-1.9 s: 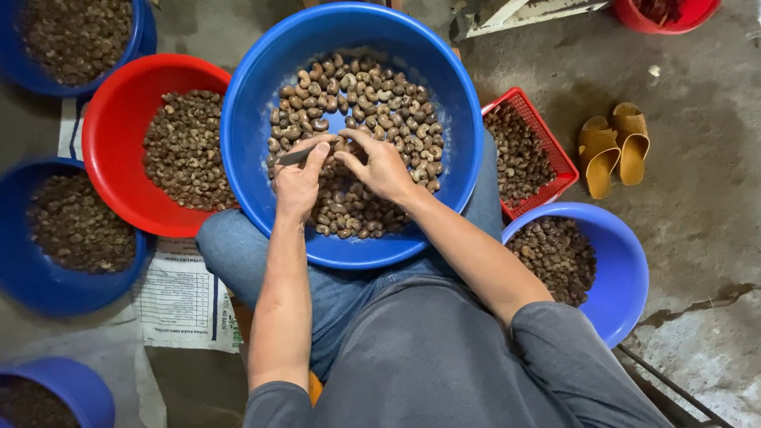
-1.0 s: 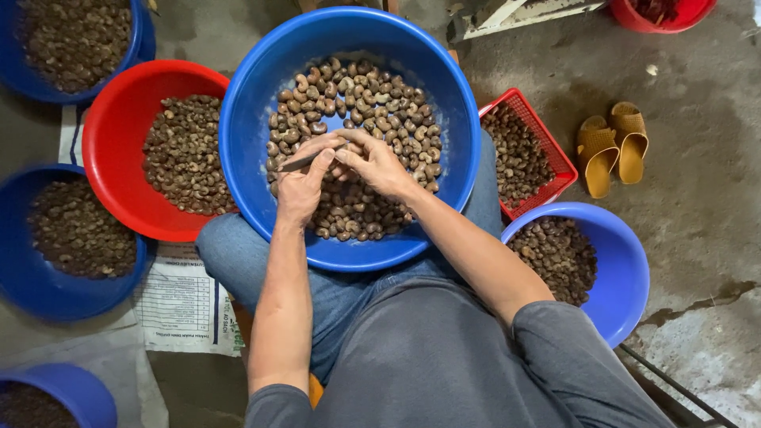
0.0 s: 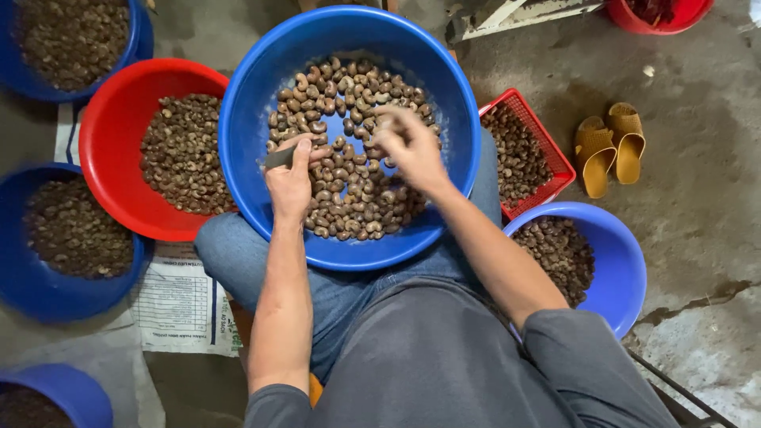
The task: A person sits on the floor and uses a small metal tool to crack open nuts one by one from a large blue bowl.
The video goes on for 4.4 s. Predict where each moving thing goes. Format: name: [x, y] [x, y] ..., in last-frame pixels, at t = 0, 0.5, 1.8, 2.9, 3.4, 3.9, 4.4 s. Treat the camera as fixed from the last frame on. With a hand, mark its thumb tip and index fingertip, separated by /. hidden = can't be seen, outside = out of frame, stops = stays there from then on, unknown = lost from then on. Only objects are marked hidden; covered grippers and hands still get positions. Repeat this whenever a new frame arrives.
small metal blade tool: [281, 158] [296, 156] [311, 158] [293, 159] [289, 157] stops
left hand: [306, 143]/[312, 137] [320, 145]/[325, 139] [331, 148]/[332, 141] [326, 146]/[331, 141] [323, 145]/[327, 137] [320, 146]/[325, 140] [307, 141]/[315, 131]
right hand: [380, 134]/[376, 109] [534, 213]/[545, 214] [359, 148]/[362, 138] [330, 160]/[328, 131] [338, 149]/[328, 134] [337, 147]/[325, 132] [343, 138]/[334, 118]

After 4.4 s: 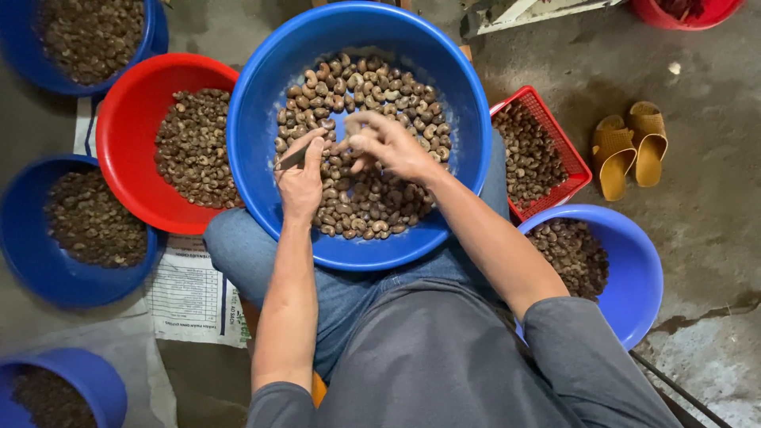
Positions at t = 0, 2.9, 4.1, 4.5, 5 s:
small metal blade tool: [294, 158] [328, 149] [307, 147] [315, 151] [310, 155]
left hand: [315, 141]/[323, 131] [342, 144]/[339, 133] [325, 136]/[326, 129] [348, 142]/[352, 137] [341, 140]/[347, 133]
right hand: [351, 138]/[342, 117] outside [359, 200]/[357, 187] [351, 150]/[353, 147] [356, 139]/[355, 132]

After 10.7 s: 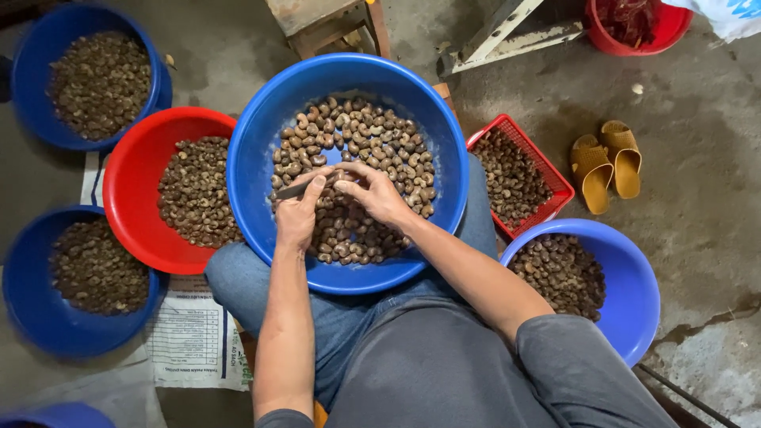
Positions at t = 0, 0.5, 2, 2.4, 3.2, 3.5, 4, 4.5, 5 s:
small metal blade tool: [293, 190] [293, 191] [315, 192] [312, 193] [308, 192] [292, 190] [292, 193] [288, 195] [284, 194]
right hand: [342, 182]/[338, 163] [342, 184]/[337, 163] [545, 243]/[563, 239] [421, 164]/[419, 147] [343, 249]/[336, 239] [332, 194]/[331, 185] [333, 177]/[331, 170] stops

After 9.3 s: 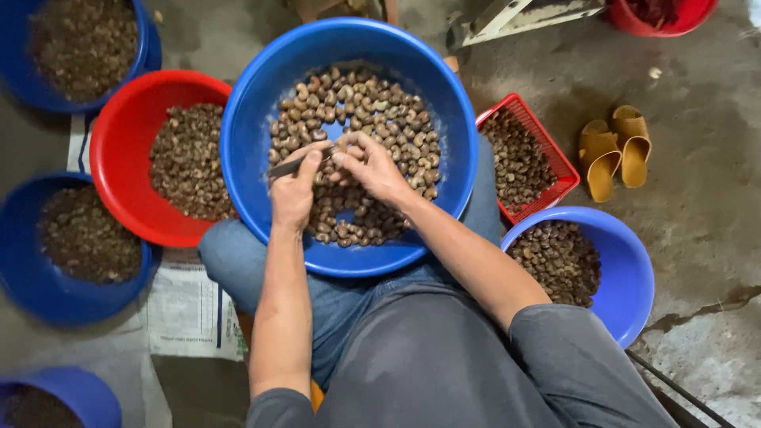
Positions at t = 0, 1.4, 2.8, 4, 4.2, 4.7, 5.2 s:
right hand: [338, 157]/[338, 142] [387, 140]/[371, 118] [337, 157]/[335, 139] [336, 163]/[337, 144] [336, 163]/[340, 146] stops

